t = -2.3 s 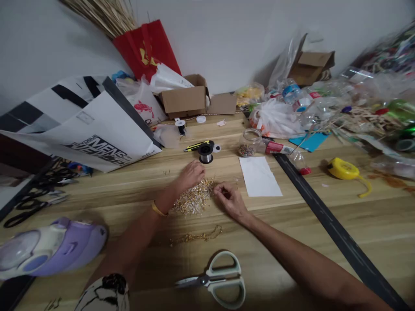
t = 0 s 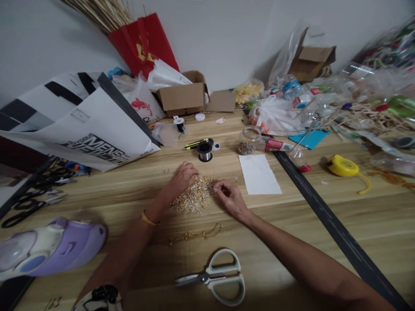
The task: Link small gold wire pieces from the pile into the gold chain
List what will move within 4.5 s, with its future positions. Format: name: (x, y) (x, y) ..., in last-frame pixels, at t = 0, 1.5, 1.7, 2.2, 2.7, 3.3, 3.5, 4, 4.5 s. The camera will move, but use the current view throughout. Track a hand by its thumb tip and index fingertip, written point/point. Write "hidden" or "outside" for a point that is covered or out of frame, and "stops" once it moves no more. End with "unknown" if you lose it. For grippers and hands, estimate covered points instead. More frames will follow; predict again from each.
left hand: (197, 174)/(200, 177) (186, 197)/(190, 182) (183, 200)/(185, 184) (178, 210)/(180, 192) (183, 210)/(184, 193) (174, 196)/(175, 183) (172, 198)/(173, 185) (171, 203)/(172, 191) (172, 217)/(177, 203)

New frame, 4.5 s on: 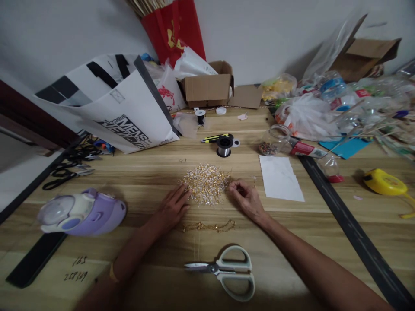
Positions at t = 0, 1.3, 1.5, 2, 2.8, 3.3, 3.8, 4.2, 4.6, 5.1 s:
left hand: (188, 205)/(192, 193) (193, 218)/(197, 196) (192, 219)/(198, 199) (187, 214)/(190, 193) (188, 216)/(195, 201) (180, 206)/(183, 192) (175, 203)/(182, 196) (177, 205)/(183, 201) (188, 207)/(192, 196) (195, 208)/(197, 196)

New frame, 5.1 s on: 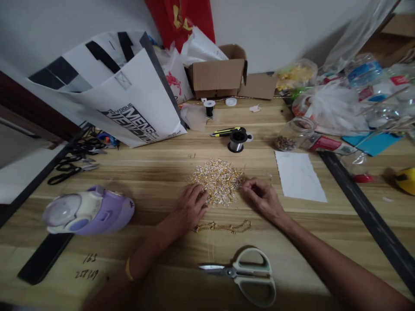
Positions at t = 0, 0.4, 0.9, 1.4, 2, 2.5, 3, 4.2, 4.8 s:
small gold wire link: (244, 185) (244, 185) (244, 186) (243, 186) (244, 185) (244, 185) (244, 185) (251, 180) (256, 177)
left hand: (208, 207)/(210, 194) (212, 208)/(214, 194) (220, 207)/(222, 189) (215, 211)/(221, 198) (220, 205)/(222, 190) (214, 196)/(218, 189) (221, 197)/(229, 191) (220, 205)/(227, 195) (218, 194)/(225, 183)
right hand: (245, 189)/(245, 192) (245, 189)/(245, 192) (245, 189)/(244, 192) (244, 189)/(244, 192) (245, 189)/(244, 191) (245, 189)/(244, 192) (245, 189)/(244, 191) (252, 180)/(253, 185) (257, 177)/(257, 181)

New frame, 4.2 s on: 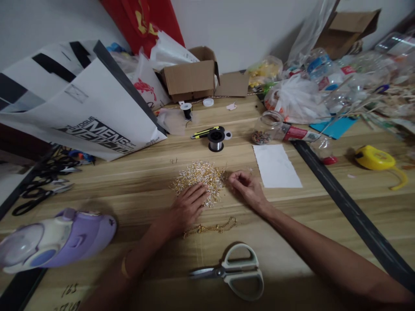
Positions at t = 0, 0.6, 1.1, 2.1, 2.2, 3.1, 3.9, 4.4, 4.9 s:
left hand: (204, 207)/(210, 196) (201, 197)/(207, 185) (200, 201)/(206, 192) (194, 198)/(199, 192) (193, 197)/(198, 190) (194, 190)/(199, 189) (200, 186)/(197, 191) (196, 186)/(195, 189) (195, 179)/(195, 182)

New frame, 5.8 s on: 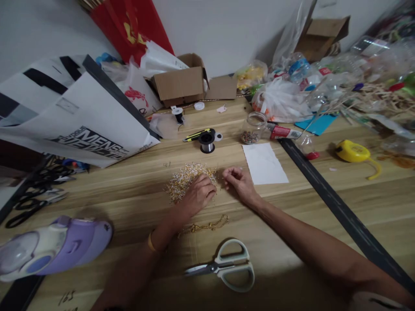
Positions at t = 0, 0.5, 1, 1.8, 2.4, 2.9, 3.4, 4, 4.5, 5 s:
small gold wire link: (224, 175) (225, 173) (224, 174) (213, 193) (210, 198) stops
left hand: (217, 192)/(216, 196) (220, 190)/(220, 194) (222, 189)/(223, 191) (205, 194)/(204, 200) (207, 199)/(206, 202) stops
right hand: (223, 174)/(225, 177) (225, 174)/(226, 176) (224, 174)/(226, 177) (216, 194)/(215, 197) (214, 202)/(213, 203) stops

